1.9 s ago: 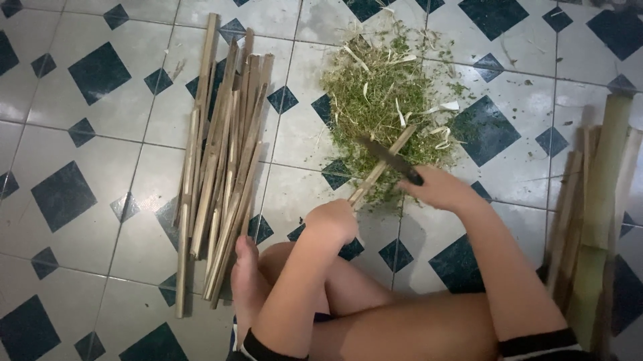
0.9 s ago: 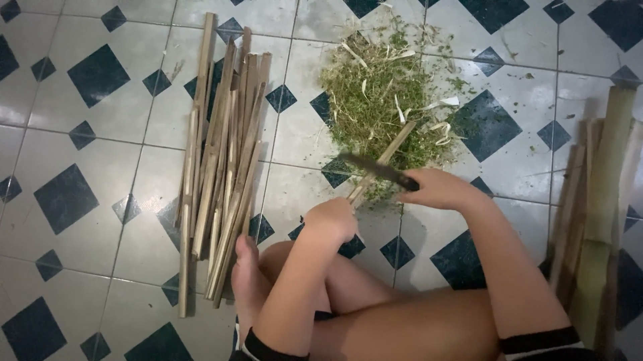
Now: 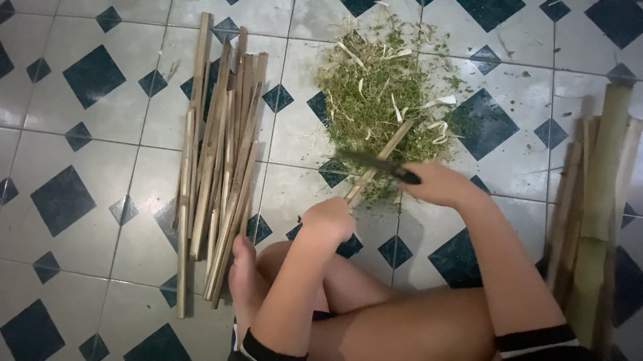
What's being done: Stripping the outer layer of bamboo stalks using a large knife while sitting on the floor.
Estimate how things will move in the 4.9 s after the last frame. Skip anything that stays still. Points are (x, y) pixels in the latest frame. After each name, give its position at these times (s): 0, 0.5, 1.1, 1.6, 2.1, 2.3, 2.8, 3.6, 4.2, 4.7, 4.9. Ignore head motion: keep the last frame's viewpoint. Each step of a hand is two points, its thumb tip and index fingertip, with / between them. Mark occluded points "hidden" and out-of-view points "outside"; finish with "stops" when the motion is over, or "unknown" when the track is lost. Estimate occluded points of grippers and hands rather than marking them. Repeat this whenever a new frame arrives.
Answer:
large dark knife: (384, 167) (375, 172) (394, 152) (401, 149) (399, 150) (394, 155) (389, 167) (406, 152) (378, 170) (370, 178) (392, 163)
left hand: (344, 218)/(338, 221) (344, 218)/(339, 222) (343, 217)/(338, 222) (344, 216)/(338, 221) (342, 218)/(337, 224) (342, 220)/(338, 225) (343, 220)/(338, 222) (344, 215)/(339, 220) (333, 211)/(331, 216) (331, 210)/(331, 211) (329, 210)/(330, 208)
right hand: (402, 186)/(406, 172) (396, 183)/(397, 171) (412, 172)/(420, 167) (414, 169)/(426, 172) (407, 171)/(418, 164) (401, 176)/(411, 164) (400, 194)/(411, 178) (419, 179)/(426, 192) (396, 196)/(397, 186) (395, 195)/(395, 200) (412, 185)/(415, 195)

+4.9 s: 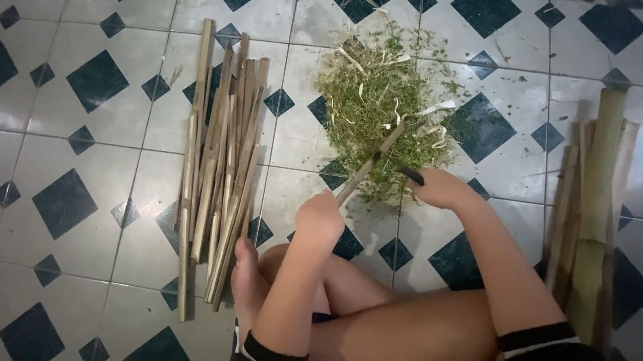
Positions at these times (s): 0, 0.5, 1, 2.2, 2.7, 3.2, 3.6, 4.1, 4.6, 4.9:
large dark knife: (393, 163) (390, 161) (385, 159) (369, 178) (375, 174) (378, 172) (376, 172) (377, 168) (387, 156) (369, 175)
left hand: (330, 211)/(331, 208) (332, 214)/(329, 206) (331, 216)/(320, 188) (333, 210)/(327, 201) (339, 208)/(331, 195) (347, 197)/(337, 214) (345, 190)/(337, 207) (342, 203)/(333, 206) (337, 205)/(332, 200) (345, 197)/(334, 205)
right hand: (413, 186)/(416, 196) (402, 185)/(409, 186) (390, 177)/(406, 181) (384, 192)/(395, 193) (393, 194)/(398, 182) (398, 190)/(401, 176) (394, 189)/(400, 177) (390, 179)/(399, 183) (394, 172)/(407, 172) (382, 187)/(392, 192)

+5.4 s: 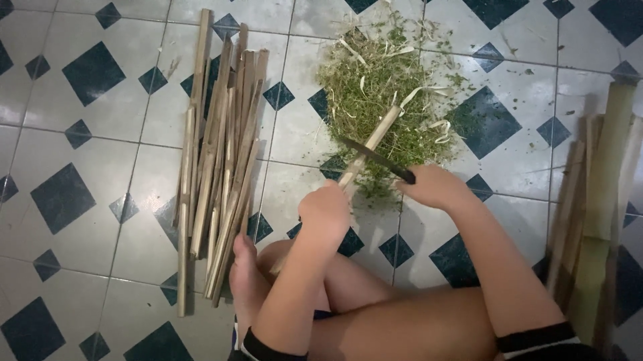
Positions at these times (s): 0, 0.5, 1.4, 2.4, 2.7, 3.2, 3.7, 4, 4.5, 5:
large dark knife: (381, 160) (366, 173) (362, 170) (373, 167) (375, 162) (375, 162) (365, 173) (373, 166) (365, 174) (368, 173)
left hand: (339, 195)/(331, 201) (341, 203)/(333, 198) (342, 202)/(331, 194) (344, 202)/(329, 190) (339, 204)/(328, 193) (342, 212)/(330, 200) stops
right hand: (392, 182)/(409, 193) (385, 190)/(392, 201) (377, 174)/(383, 191) (383, 174)/(395, 189) (386, 171)/(397, 180) (387, 172)/(397, 186) (382, 177)/(391, 191) (386, 178)/(395, 191) (377, 179)/(388, 186) (381, 175)/(387, 186)

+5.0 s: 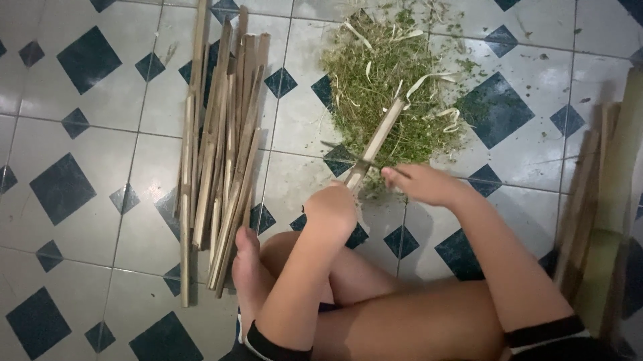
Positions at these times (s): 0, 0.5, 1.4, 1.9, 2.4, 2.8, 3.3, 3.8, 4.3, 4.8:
large dark knife: (371, 163) (378, 155) (385, 147) (389, 146) (381, 152) (382, 152) (377, 152) (367, 159) (369, 157) (381, 150)
right hand: (384, 166)/(389, 177) (391, 159)/(398, 172) (394, 159)/(405, 162) (395, 158)/(408, 170) (389, 164)/(400, 167) (391, 161)/(400, 167) (387, 165)/(396, 174) (382, 164)/(390, 166) (379, 172)/(394, 164) (397, 171)/(406, 177)

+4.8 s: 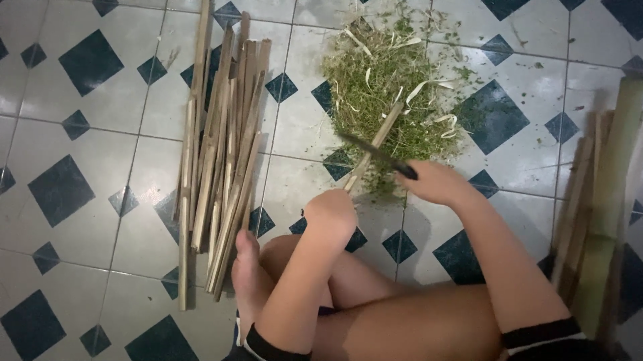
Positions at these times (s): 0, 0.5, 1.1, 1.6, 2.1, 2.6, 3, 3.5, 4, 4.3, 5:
large dark knife: (383, 156) (388, 154) (372, 173) (377, 165) (391, 151) (391, 150) (393, 149) (388, 158) (390, 164) (391, 154) (389, 152)
right hand: (398, 178)/(406, 184) (397, 181)/(408, 185) (392, 186)/(401, 197) (391, 177)/(410, 193) (398, 170)/(414, 188) (403, 175)/(415, 191) (403, 170)/(416, 189) (391, 189)/(394, 193) (385, 200)/(382, 210) (386, 186)/(381, 191) (382, 187)/(375, 186)

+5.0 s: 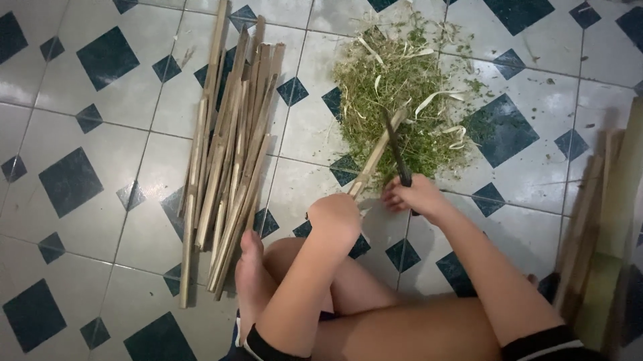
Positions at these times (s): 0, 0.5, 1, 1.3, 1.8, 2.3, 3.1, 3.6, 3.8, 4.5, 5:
large dark knife: (398, 158) (390, 168) (385, 172) (403, 159) (397, 156) (384, 160) (384, 162) (385, 165) (365, 183) (374, 173) (364, 180)
right hand: (390, 192)/(382, 192) (367, 203)/(362, 205) (365, 208)/(359, 206) (376, 185)/(379, 179) (381, 183)/(379, 179) (395, 188)/(395, 187) (394, 188)/(392, 177) (396, 189)/(395, 184) (387, 198)/(380, 195) (395, 194)/(392, 184) (391, 195)/(386, 188)

